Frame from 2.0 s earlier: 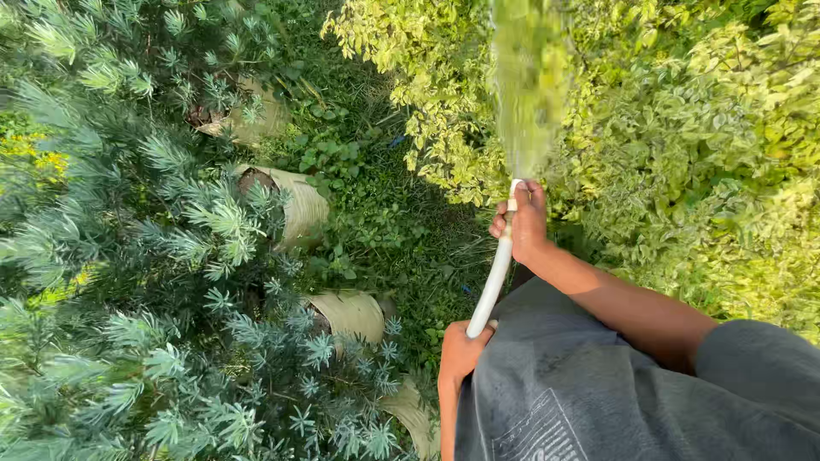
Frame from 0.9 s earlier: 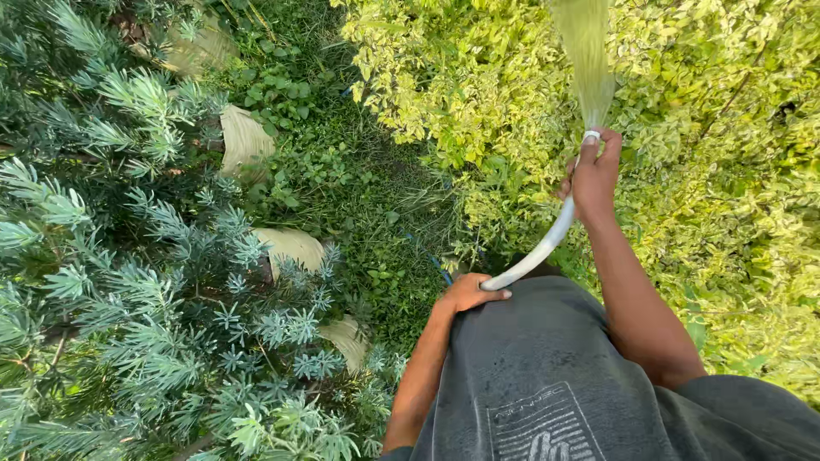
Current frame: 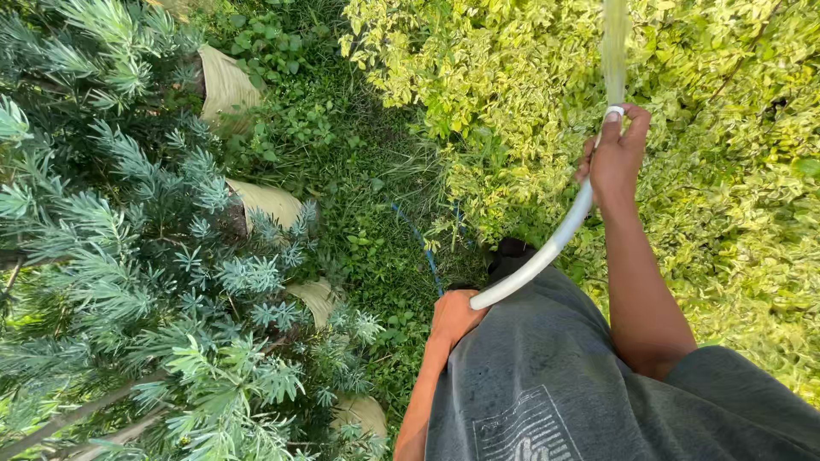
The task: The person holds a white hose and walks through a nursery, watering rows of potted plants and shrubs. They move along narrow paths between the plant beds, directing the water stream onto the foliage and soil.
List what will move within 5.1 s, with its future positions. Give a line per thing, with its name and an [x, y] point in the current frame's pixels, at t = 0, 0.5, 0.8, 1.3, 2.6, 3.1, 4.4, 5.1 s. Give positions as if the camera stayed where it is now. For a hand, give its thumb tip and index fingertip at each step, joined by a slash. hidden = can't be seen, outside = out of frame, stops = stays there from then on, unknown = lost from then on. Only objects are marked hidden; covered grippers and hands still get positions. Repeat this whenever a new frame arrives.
white garden hose: [548, 252] [554, 318] [550, 359] [551, 432] [586, 455] outside outside outside
left hand: [488, 303]/[483, 300] [485, 351]/[482, 343] [486, 379]/[479, 372] [485, 430]/[480, 420] [520, 450]/[511, 439] [522, 456]/[515, 446] outside outside
right hand: [613, 115]/[613, 112] [641, 193]/[641, 190] [643, 247]/[644, 243] [652, 346]/[654, 341] [692, 363]/[692, 356] [688, 369]/[687, 362] outside/[665, 452] outside

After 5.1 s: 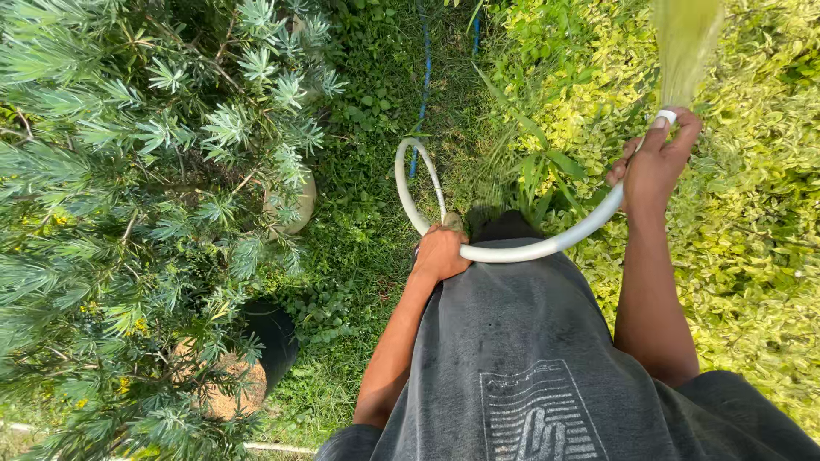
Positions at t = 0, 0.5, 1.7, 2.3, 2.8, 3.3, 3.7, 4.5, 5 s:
white garden hose: [519, 254] [548, 257] [491, 309] [435, 373] [436, 397] [469, 438] outside outside outside
left hand: [465, 255]/[467, 248] [492, 260]/[488, 257] [447, 302]/[447, 296] [402, 357]/[403, 351] [410, 384]/[406, 378] [443, 423]/[439, 417] [463, 450]/[459, 444] outside outside
right hand: [661, 121]/[666, 115] [688, 121]/[691, 112] [637, 213]/[641, 207] [571, 305]/[575, 298] [572, 316]/[573, 310] [606, 355]/[607, 346] [629, 383]/[630, 375] [610, 423]/[610, 416] outside

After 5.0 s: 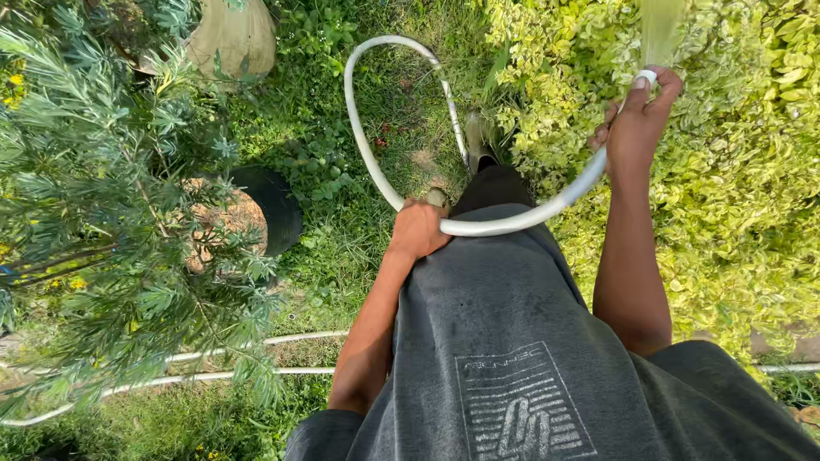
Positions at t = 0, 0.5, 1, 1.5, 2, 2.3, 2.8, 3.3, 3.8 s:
white garden hose: [474, 228] [453, 292] [465, 314] [501, 349] [518, 356] [512, 334] [514, 301] [535, 278] [552, 279]
left hand: [448, 228]/[443, 221] [434, 288]/[428, 283] [446, 310]/[441, 306] [478, 345]/[474, 338] [501, 354]/[491, 345] [494, 334]/[486, 325] [499, 303]/[486, 298] [516, 281]/[504, 275] [533, 279]/[519, 276]
right hand: [644, 81]/[645, 76] [607, 185]/[606, 183] [614, 196]/[612, 192] [661, 233]/[655, 225] [695, 227]/[686, 220] [691, 192]/[686, 185] [700, 137]/[698, 130] [758, 99]/[751, 94] [792, 103]/[786, 94]

